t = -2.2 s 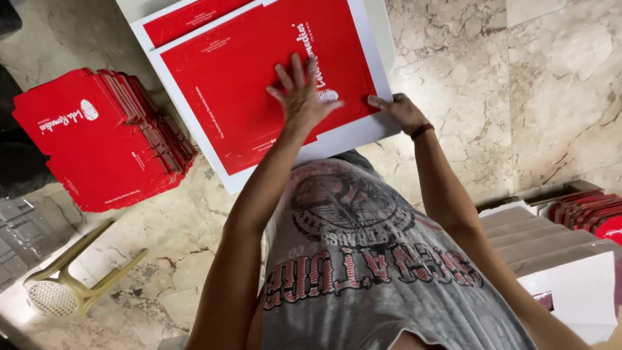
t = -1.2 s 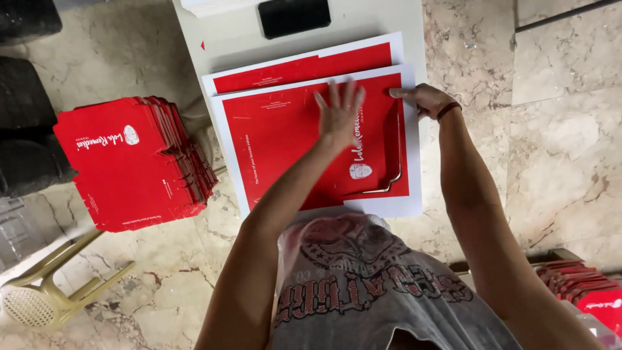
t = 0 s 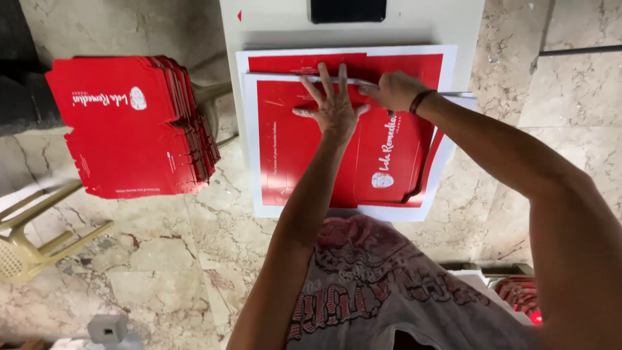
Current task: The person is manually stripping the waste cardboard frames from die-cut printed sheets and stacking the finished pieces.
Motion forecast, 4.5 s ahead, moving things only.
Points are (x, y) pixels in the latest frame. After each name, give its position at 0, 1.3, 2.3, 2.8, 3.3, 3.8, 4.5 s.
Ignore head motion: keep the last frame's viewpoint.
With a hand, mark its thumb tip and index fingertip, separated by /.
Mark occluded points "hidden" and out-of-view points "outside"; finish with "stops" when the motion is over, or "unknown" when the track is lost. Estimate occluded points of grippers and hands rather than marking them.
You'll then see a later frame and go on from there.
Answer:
bunch of red die-cut box blanks: (340, 144) (336, 144) (355, 148) (340, 144) (342, 140) (350, 140) (334, 150)
left hand: (372, 106)/(342, 63) (338, 192)/(373, 166) (363, 174)/(393, 155) (340, 193)/(373, 167) (348, 200)/(381, 163) (340, 189)/(378, 161) (316, 122)/(320, 90)
right hand: (358, 89)/(382, 106) (402, 202)/(389, 191) (363, 239)/(366, 241) (361, 197)/(359, 195) (356, 202)/(353, 218) (354, 208)/(355, 202) (339, 211)/(335, 206)

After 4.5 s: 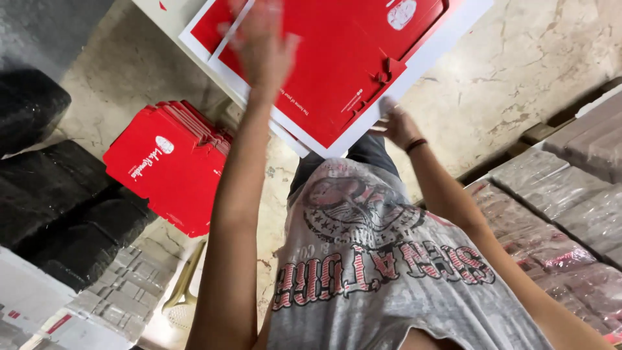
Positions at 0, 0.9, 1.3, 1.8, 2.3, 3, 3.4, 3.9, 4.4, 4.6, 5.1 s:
bunch of red die-cut box blanks: (335, 49) (341, 46) (343, 45) (336, 31) (348, 33) (363, 41) (325, 62) (328, 61) (312, 29) stops
left hand: (296, 34)/outside (364, 115)/(356, 60) (351, 108)/(360, 65) (354, 105)/(358, 47) (334, 95)/(319, 27) (318, 140)/(302, 128) (391, 130)/(392, 130) (390, 137)/(387, 130) (401, 57)/(403, 12) (415, 63)/outside (405, 73)/(398, 14)
right hand: (388, 108)/(382, 107) (377, 112)/(399, 132) (383, 113)/(377, 108) (386, 134)/(355, 121) (355, 145)/(350, 136) (428, 109)/(439, 115) outside (394, 81)/(401, 74) (406, 49)/(433, 53) (407, 34)/(443, 37) (416, 70)/(408, 77)

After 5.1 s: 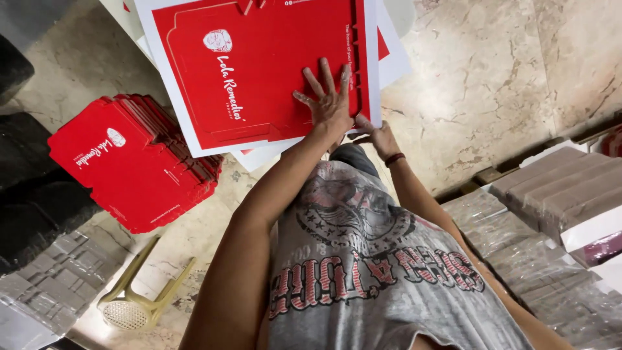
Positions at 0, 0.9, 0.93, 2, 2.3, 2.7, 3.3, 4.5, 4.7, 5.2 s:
bunch of red die-cut box blanks: (264, 66) (288, 61) (287, 59) (293, 67) (296, 67) (302, 77) (305, 64) (300, 69) (304, 70) (308, 68)
bunch of red and white cardboard waste frames: hidden hidden hidden hidden hidden hidden hidden (284, 47) (295, 65) outside
left hand: (349, 117)/(345, 65) (358, 98)/(368, 45) (358, 97)/(368, 45) (356, 94)/(357, 53) (314, 124)/(316, 74) (335, 122)/(328, 70) (275, 116)/(252, 92) (221, 121)/(187, 120) (248, 123)/(218, 119) (112, 1)/outside
right hand: (356, 117)/(352, 120) (390, 84)/(381, 106) (388, 83)/(378, 106) (380, 98)/(380, 112) (334, 122)/(323, 130) (337, 120)/(339, 123) (373, 107)/(373, 129) (416, 7)/outside (401, 26)/(421, 3) outside

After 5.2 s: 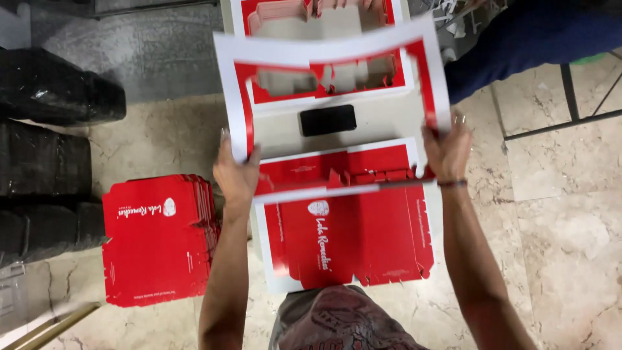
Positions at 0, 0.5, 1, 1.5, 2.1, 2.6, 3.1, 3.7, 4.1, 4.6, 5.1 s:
bunch of red die-cut box blanks: (355, 233) (355, 233) (355, 233) (355, 233) (398, 233) (285, 307) (251, 249) (128, 264) (153, 233) stops
bunch of red and white cardboard waste frames: (335, 112) (315, 19) (312, 22) (326, 108) stops
left hand: (261, 146)/(230, 132) (261, 69)/(234, 56) (272, 117)/(276, 102) (278, 151)/(252, 125) (326, 252)/(313, 233) outside unknown
right hand: (425, 124)/(447, 111) (394, 42)/(406, 49) (375, 104)/(379, 94) (409, 142)/(425, 118) (447, 194)/(450, 192) (419, 260)/(400, 233) (290, 285)/(301, 255) (139, 288)/(146, 278) (222, 253)/(231, 246) (407, 218)/(410, 214) (430, 226)/(438, 222)

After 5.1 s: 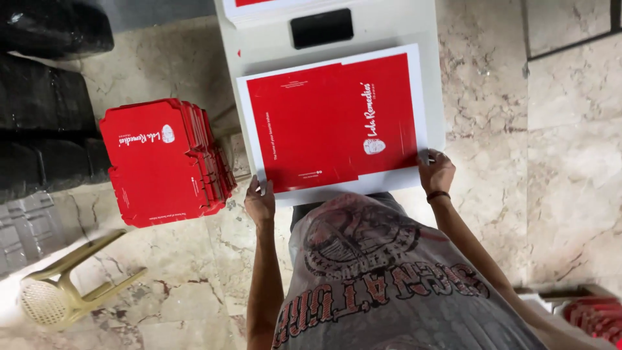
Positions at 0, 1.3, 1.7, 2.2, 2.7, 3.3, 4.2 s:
bunch of red printed sheets with white borders: (332, 124) (324, 147) (329, 163) (340, 105) (344, 144) (330, 146) (335, 147)
left hand: (271, 183)/(255, 177) (254, 194)/(249, 190) (238, 213)/(232, 194) (152, 109)/(165, 88) (257, 208)/(245, 191) (372, 176)/(357, 137) (388, 171)/(393, 126)
right hand: (418, 155)/(428, 152) (395, 190)/(394, 194) (434, 187)/(437, 171) (531, 58)/(506, 57) (447, 181)/(450, 168) (415, 182)/(411, 184) (388, 96)/(407, 104)

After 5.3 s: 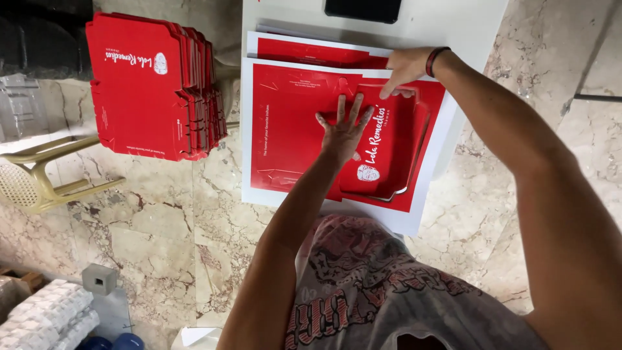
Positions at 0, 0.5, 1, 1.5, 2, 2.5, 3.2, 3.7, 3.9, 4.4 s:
bunch of red printed sheets with white borders: (342, 141) (330, 138) (330, 146) (329, 146) (341, 148) (345, 144) (344, 135) (336, 152) (330, 151) (341, 155)
left hand: (355, 151)/(372, 106) (345, 156)/(374, 123) (328, 189)/(366, 164) (344, 187)/(374, 157) (331, 168)/(369, 160) (339, 192)/(373, 165) (336, 178)/(374, 162) (335, 185)/(368, 161) (337, 181)/(364, 158) (287, 118)/(281, 86)
right hand: (379, 98)/(397, 90) (473, 210)/(464, 203) (383, 203)/(386, 199) (335, 226)/(342, 225) (392, 207)/(385, 204) (351, 199)/(347, 201) (345, 192)/(344, 217) (334, 215)/(336, 208) (350, 206)/(344, 207) (307, 205)/(311, 202)

